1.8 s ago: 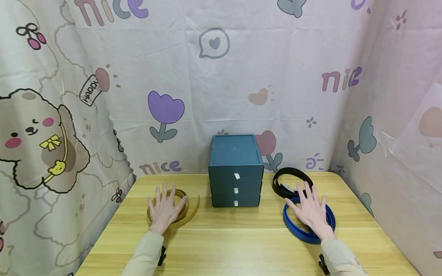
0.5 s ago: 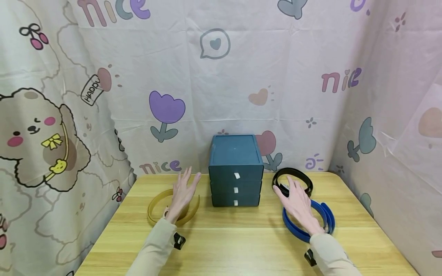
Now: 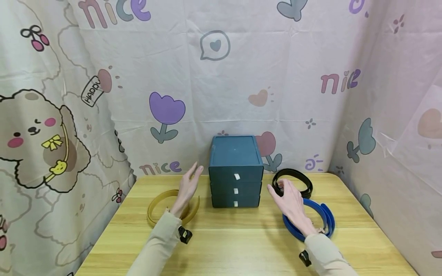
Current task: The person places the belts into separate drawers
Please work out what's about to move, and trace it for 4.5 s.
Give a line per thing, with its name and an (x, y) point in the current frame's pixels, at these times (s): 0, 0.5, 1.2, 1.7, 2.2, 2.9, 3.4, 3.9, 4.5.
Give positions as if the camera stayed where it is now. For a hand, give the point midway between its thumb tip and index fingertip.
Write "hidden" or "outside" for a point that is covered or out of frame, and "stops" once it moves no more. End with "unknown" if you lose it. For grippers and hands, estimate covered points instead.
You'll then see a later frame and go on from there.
left hand: (194, 165) (203, 163) stops
right hand: (269, 186) (256, 184) (240, 182) (233, 181) (232, 180) (232, 181) (232, 183) (232, 187) (233, 193)

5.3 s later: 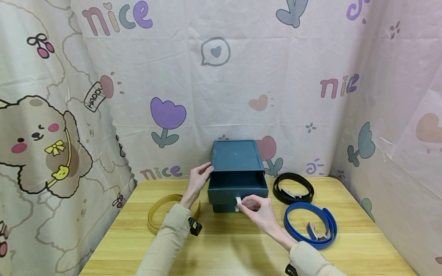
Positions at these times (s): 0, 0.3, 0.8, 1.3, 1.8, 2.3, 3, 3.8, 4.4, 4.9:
teal top drawer with white pull tab: (238, 192) (238, 193) (238, 196) (238, 198) (239, 202) (239, 205) stops
right hand: (235, 208) (235, 210) (237, 215) (237, 219) (237, 223) (238, 228) (239, 230) (279, 236) (311, 230) (321, 241)

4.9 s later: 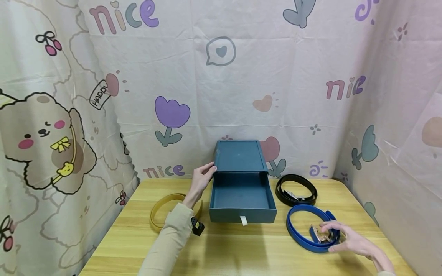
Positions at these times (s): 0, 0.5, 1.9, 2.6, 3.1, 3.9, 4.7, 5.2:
coiled blue belt: (313, 228) (312, 228) (301, 226) (299, 226) (299, 226) (300, 223) (306, 212) (306, 197)
right hand: (324, 244) (327, 247) (309, 248) (305, 246) (305, 248) (305, 243) (308, 228) (308, 214)

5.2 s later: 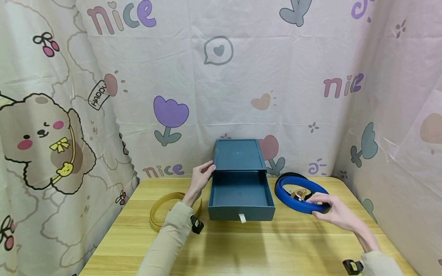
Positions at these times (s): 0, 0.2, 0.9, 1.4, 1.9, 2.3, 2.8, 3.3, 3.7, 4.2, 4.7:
coiled blue belt: (303, 195) (302, 187) (283, 178) (258, 180) (243, 190) (239, 189) stops
right hand: (306, 212) (307, 204) (290, 195) (263, 198) (248, 206) (242, 204) (242, 201) (241, 199) (239, 200) (240, 202) (240, 203)

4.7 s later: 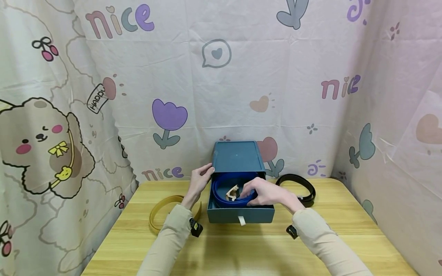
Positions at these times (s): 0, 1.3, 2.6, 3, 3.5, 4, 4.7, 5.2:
right hand: (239, 205) (239, 207) (242, 194) (244, 201) (237, 220) (236, 227) (238, 229) (237, 226)

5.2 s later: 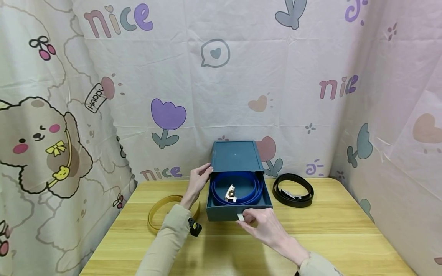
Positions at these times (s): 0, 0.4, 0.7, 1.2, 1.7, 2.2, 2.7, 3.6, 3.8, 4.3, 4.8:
teal top drawer with white pull tab: (239, 209) (239, 207) (238, 204) (238, 201) (237, 198) (237, 192) (236, 188) (237, 184) (236, 183) (236, 181) (236, 179)
right hand: (236, 225) (236, 222) (235, 219) (236, 215) (235, 209) (233, 204) (233, 200) (232, 194) (232, 193) (233, 191) (233, 188)

